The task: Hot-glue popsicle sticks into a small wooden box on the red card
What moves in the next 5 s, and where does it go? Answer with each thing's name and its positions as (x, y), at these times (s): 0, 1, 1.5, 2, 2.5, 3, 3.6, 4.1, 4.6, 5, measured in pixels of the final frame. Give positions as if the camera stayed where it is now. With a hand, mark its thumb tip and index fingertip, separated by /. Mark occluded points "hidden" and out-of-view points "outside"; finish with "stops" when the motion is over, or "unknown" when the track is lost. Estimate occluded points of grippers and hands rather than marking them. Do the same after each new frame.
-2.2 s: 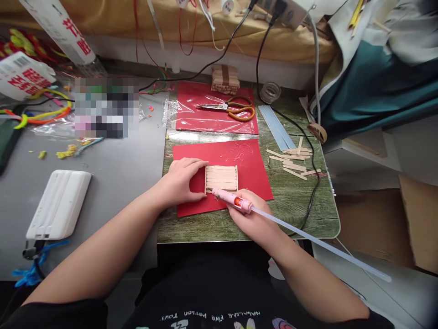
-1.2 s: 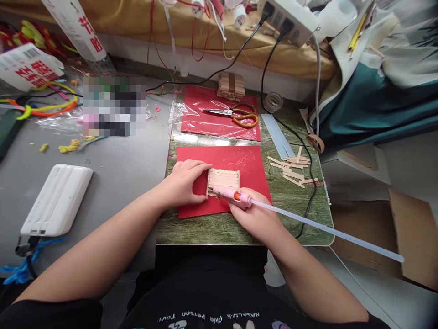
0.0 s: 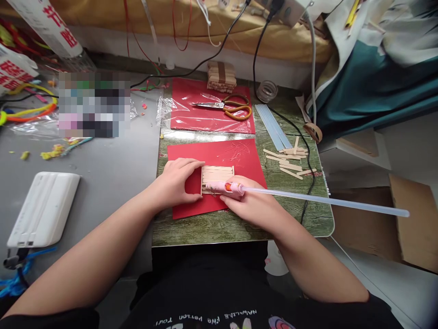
pink hot glue gun: (227, 187) (227, 187) (228, 187) (229, 186) (229, 186) (228, 187) (231, 184) (236, 173) (249, 167) (246, 172)
right hand: (223, 195)/(226, 198) (222, 198)/(235, 198) (222, 198)/(235, 199) (222, 196)/(233, 196) (226, 196)/(237, 196) (226, 197)/(236, 197) (225, 193)/(232, 192) (231, 188)/(228, 181) (255, 193)/(240, 171) (245, 193)/(232, 176)

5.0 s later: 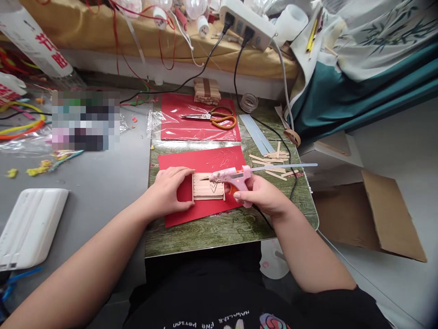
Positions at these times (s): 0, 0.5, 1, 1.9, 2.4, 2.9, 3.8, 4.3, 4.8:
pink hot glue gun: (232, 177) (217, 190) (217, 192) (217, 193) (218, 195) stops
right hand: (232, 196)/(220, 181) (223, 199)/(216, 198) (210, 199)/(204, 195) (208, 199)/(206, 199) (210, 203)/(211, 202) (210, 205)/(222, 208) (209, 204)/(222, 206) (209, 204)/(220, 207) (209, 205)/(220, 209)

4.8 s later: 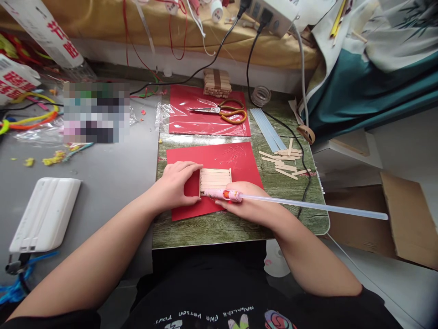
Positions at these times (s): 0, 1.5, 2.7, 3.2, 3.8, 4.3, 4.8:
pink hot glue gun: (224, 195) (223, 205) (222, 207) (228, 187) (225, 173) stops
right hand: (216, 201)/(227, 206) (222, 207)/(229, 207) (221, 208)/(228, 207) (221, 195)/(224, 193) (217, 181)/(225, 185) stops

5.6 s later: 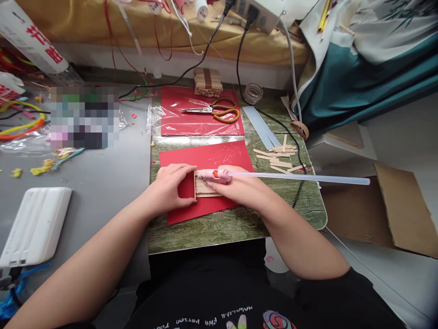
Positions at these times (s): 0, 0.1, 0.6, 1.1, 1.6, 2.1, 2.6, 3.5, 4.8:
pink hot glue gun: (215, 175) (215, 174) (219, 174) (219, 175) (219, 175) (221, 175) (221, 180) stops
right hand: (209, 181)/(219, 186) (210, 181)/(218, 186) (211, 183)/(218, 184) (210, 182)/(209, 183) (210, 183)/(210, 186) (213, 186)/(220, 185) (215, 189)/(225, 188) (214, 190)/(226, 188) (217, 192)/(226, 191)

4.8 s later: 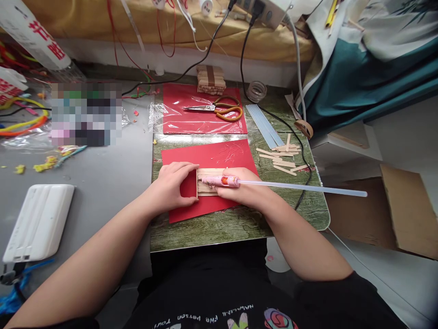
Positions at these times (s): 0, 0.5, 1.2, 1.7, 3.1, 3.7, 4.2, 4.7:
right hand: (219, 191)/(229, 190) (222, 195)/(233, 191) (223, 194)/(230, 192) (222, 192)/(232, 192) (216, 191)/(227, 188) (218, 192)/(227, 190) (239, 174)/(224, 173) (241, 168)/(225, 164)

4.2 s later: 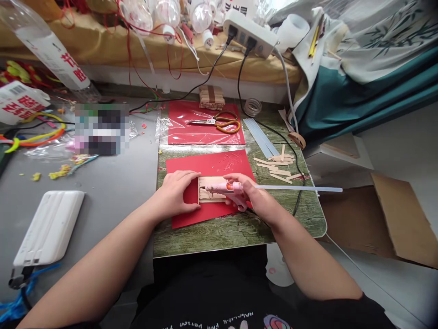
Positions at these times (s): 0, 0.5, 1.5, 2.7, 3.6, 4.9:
right hand: (238, 181)/(224, 180) (240, 176)/(225, 172) (221, 200)/(225, 196) (222, 199)/(218, 195) (220, 197)/(217, 195) (222, 201)/(219, 203)

